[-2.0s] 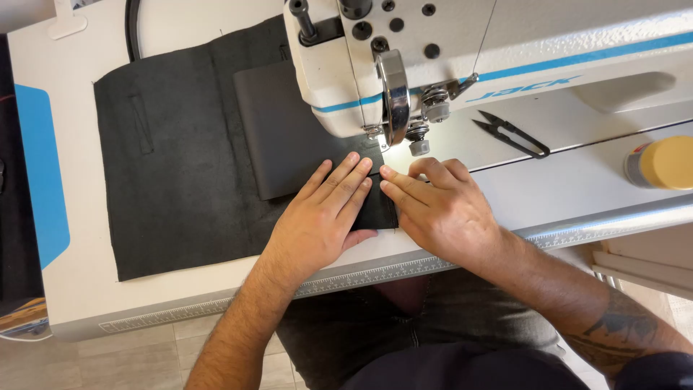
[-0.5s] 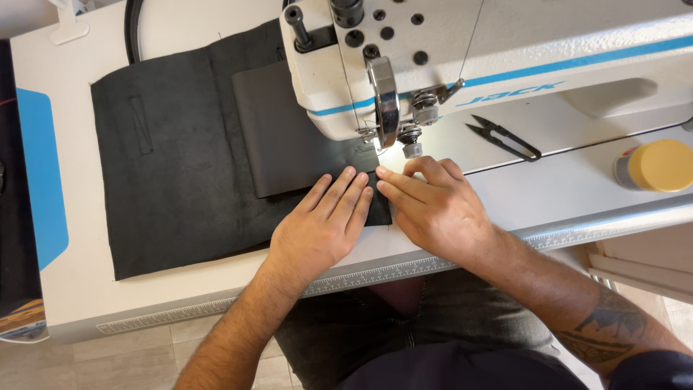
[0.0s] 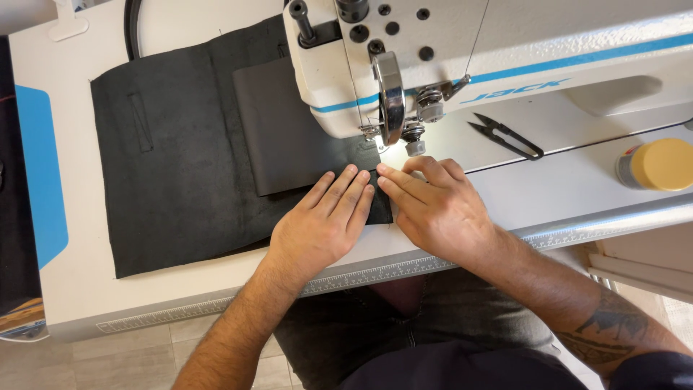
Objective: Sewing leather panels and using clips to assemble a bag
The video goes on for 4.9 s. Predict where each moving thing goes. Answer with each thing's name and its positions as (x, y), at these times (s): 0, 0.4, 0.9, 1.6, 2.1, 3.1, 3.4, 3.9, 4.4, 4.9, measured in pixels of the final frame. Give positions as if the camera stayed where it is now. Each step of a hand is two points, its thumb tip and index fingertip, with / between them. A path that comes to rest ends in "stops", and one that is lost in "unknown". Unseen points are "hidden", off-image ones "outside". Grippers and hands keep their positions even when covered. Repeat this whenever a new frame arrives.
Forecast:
black leather bag with handles: (230, 149) (230, 148) (227, 148) (226, 143) (224, 141) (226, 133) (225, 130) (225, 126) stops
left hand: (359, 207)/(370, 187) (360, 203)/(368, 186) (359, 202)/(366, 185) (357, 197)/(364, 181) (354, 193)/(363, 178) (353, 183)/(361, 171) (353, 180)/(360, 168) (351, 177)/(359, 163) (349, 172)/(359, 159) (347, 168)/(357, 155)
right hand: (401, 194)/(378, 179) (402, 194)/(379, 179) (405, 192)/(379, 175) (405, 191)/(376, 170) (404, 191)/(375, 169) (399, 197)/(378, 179) (399, 197)/(378, 181) (417, 186)/(402, 153) stops

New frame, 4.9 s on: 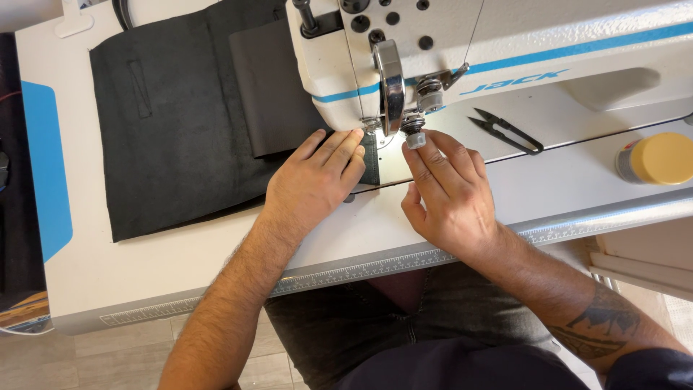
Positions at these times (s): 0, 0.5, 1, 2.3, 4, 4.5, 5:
black leather bag with handles: (227, 116) (227, 115) (226, 115) (230, 114) (214, 156) (198, 211) (182, 232)
left hand: (349, 163)/(359, 150) (349, 160)/(359, 148) (349, 160)/(360, 149) (354, 163)/(363, 153) (337, 210)/(348, 193) (325, 247)/(335, 232) (308, 278)/(317, 257)
right hand: (418, 180)/(405, 146) (416, 178)/(402, 143) (418, 178)/(404, 144) (453, 183)/(443, 165) unknown

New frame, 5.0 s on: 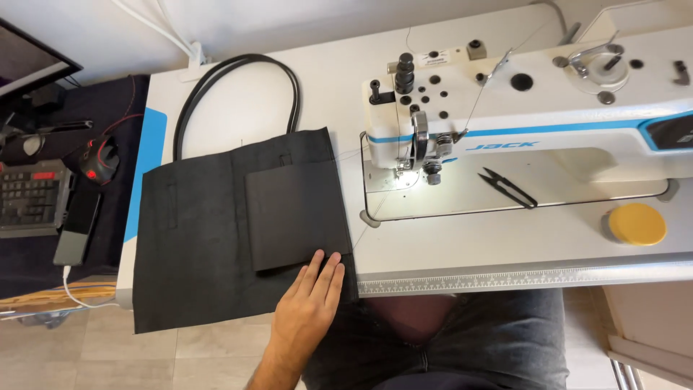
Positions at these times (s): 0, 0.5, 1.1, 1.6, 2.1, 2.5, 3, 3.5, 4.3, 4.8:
black leather bag with handles: (243, 229) (239, 239) (224, 241) (231, 232) (231, 232) (240, 230) (237, 248) (229, 255) stops
black thread snips: (509, 188) (506, 195) (513, 214) (377, 247) (361, 240) (384, 268) (381, 268) (355, 198) (423, 228) (474, 188)
left hand: (331, 280)/(341, 265) (357, 260)/(378, 226) (350, 262)/(378, 220) (345, 232)/(346, 217) (350, 230)/(346, 222) (320, 167)/(327, 134) (328, 187)/(336, 173) (334, 179)/(328, 164) (323, 210)/(321, 215) (391, 287)/(401, 288)

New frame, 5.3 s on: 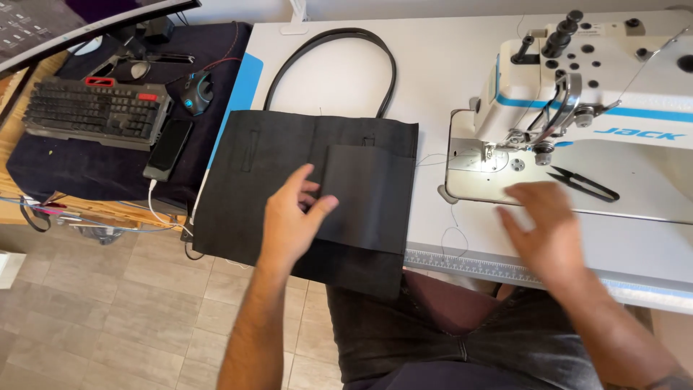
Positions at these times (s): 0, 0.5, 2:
black leather bag with handles: (310, 197) (310, 197) (331, 223)
left hand: (333, 198)/(309, 165) (315, 248)/(283, 195) (245, 184)/(255, 161)
right hand: (500, 208)/(507, 191) (411, 289)/(416, 275) (442, 184)/(445, 185)

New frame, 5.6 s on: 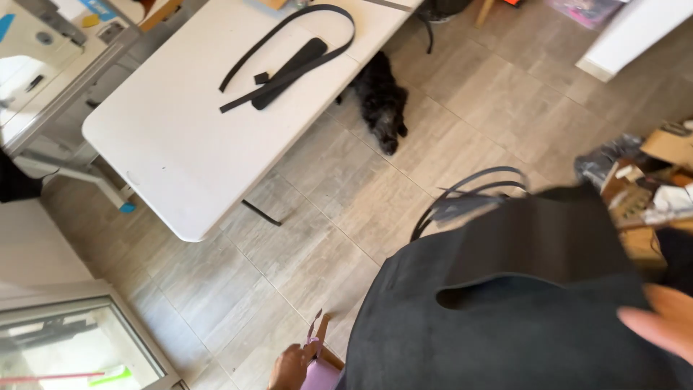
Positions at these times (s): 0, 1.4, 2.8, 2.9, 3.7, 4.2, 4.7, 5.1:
black leather bag with handles: (504, 303) (76, 54) (171, 78) (168, 78) (178, 99) (183, 106) (183, 102) (184, 99)
oblong black leather panel: (289, 74) (289, 74) (279, 79) (283, 79) outside outside outside outside
long black leather strip: (344, 15) (344, 15) (344, 15) (344, 15) outside outside stops
left hand: (308, 351)/(313, 354) (42, 57)/(37, 39) (174, 63)/(179, 63) (171, 63)/(173, 63) (174, 66)/(158, 74) (172, 62)/(165, 75) stops
right hand: (588, 335)/(599, 277) (105, 14)/outside (293, 58)/(290, 42) (298, 58)/(302, 33) outside outside outside outside

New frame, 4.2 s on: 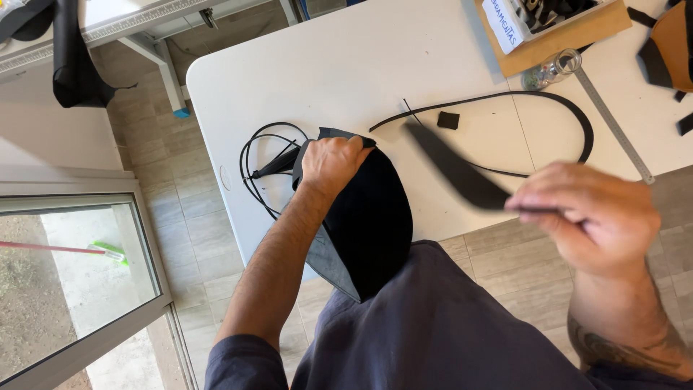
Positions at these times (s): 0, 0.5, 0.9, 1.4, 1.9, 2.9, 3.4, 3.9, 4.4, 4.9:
black leather bag with handles: (354, 217) (357, 214) (361, 215) (357, 216) (357, 221) (365, 217) (368, 216) (341, 199) (366, 224) (370, 223)
oblong black leather panel: (476, 184) (463, 315) (424, 244) (392, 232) (386, 189) (399, 209) (398, 203) (387, 187) (409, 200) (420, 189)
left hand: (371, 149)/(350, 153) (376, 153)/(354, 159) (374, 159)/(360, 160) (375, 159)/(360, 159) (386, 182)/(382, 159) (393, 207)/(401, 183) (396, 211)/(393, 176) (386, 183)/(380, 169) (405, 184)/(411, 182) (411, 193)/(416, 180)
right hand: (524, 206)/(529, 197) outside/(526, 376) (435, 242)/(438, 231) (390, 227)/(387, 219) (382, 184)/(397, 182) (403, 206)/(417, 212) (407, 201)/(419, 207) (387, 190)/(396, 194) (414, 206)/(422, 204) (422, 194)/(434, 192)

